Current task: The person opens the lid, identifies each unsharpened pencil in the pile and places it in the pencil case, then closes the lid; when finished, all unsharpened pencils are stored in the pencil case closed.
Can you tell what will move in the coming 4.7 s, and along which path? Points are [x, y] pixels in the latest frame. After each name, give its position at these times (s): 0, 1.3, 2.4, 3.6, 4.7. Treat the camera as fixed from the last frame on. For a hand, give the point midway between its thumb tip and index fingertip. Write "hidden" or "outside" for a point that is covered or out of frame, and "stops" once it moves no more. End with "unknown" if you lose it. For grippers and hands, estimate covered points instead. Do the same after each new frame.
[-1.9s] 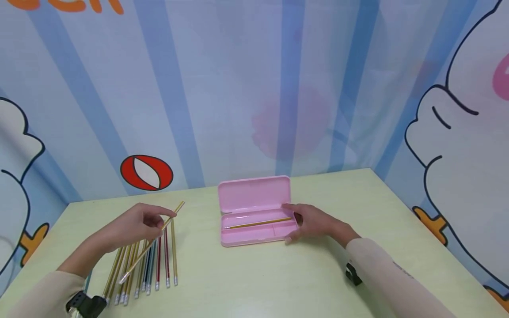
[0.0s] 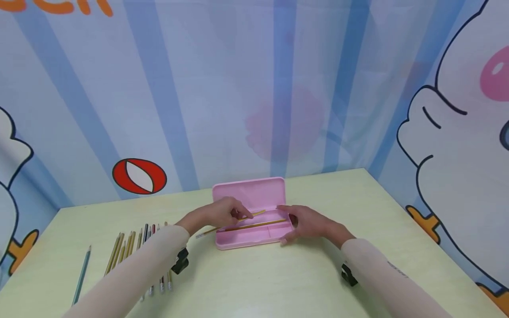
gold unsharpened pencil: [231, 223] [252, 224] stops
left hand: [245, 215] [261, 217] [255, 211] [238, 218] [240, 214]

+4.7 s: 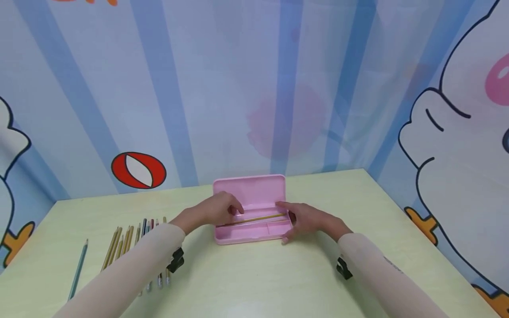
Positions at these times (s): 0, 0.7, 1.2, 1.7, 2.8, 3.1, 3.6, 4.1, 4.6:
gold sharpened pencil: [107, 262] [107, 262] [107, 262] [107, 262] [98, 268] [93, 271] stops
left hand: [239, 211] [208, 213] [166, 220] [133, 229] [121, 245] [117, 247] [117, 247] [125, 247] [127, 248]

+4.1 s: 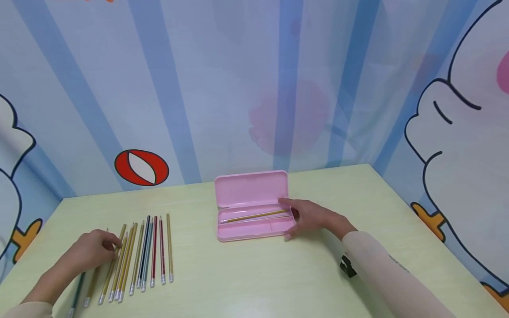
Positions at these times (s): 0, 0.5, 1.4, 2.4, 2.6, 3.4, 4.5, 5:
gold unsharpened pencil: [113, 263] [112, 264] [111, 263] [138, 236] [156, 235] [211, 221] [246, 215] [253, 215]
left hand: [130, 244] [131, 245] [131, 243] [157, 219] [175, 219] [224, 213] [253, 209] [258, 210]

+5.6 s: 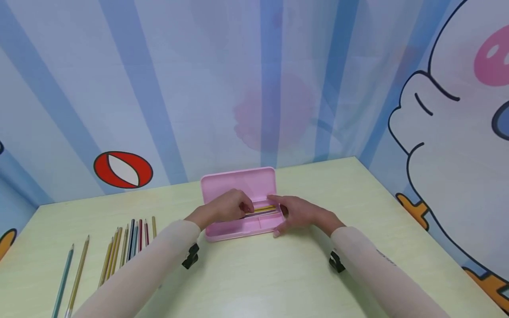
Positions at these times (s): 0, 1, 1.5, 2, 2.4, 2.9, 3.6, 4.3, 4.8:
short gold sharpened pencil: [105, 271] [105, 271] [105, 271] [105, 271] [105, 271] [105, 271] [100, 274] [96, 275] [89, 278]
gold sharpened pencil: [111, 266] [111, 266] [111, 266] [111, 266] [111, 266] [111, 266] [111, 266] [103, 271] [101, 271]
left hand: [249, 210] [227, 201] [193, 203] [157, 216] [142, 225] [134, 231] [128, 236] [130, 245] [129, 246]

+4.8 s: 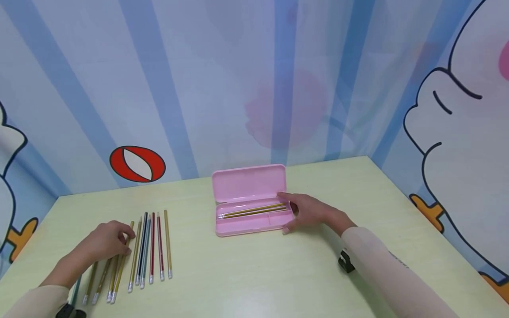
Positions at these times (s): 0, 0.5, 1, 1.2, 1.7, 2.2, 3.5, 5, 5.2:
gold unsharpened pencil: [122, 261] [124, 261] [123, 262] [122, 262] [122, 263] [122, 262] [174, 232] [238, 211] [240, 212]
left hand: [142, 238] [143, 238] [143, 238] [142, 239] [140, 240] [142, 236] [194, 211] [250, 203] [252, 203]

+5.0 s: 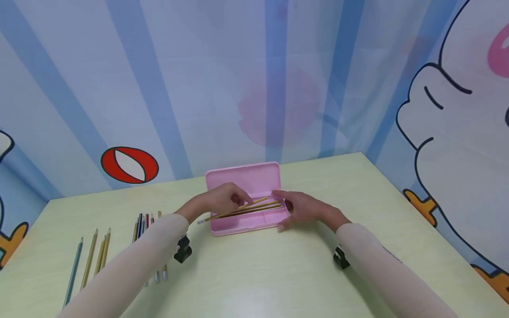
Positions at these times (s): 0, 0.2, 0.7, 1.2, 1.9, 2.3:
gold unsharpened pencil: [233, 210] [235, 211] [245, 209] stops
left hand: [245, 202] [247, 202] [254, 201] [256, 201] [251, 194] [237, 192]

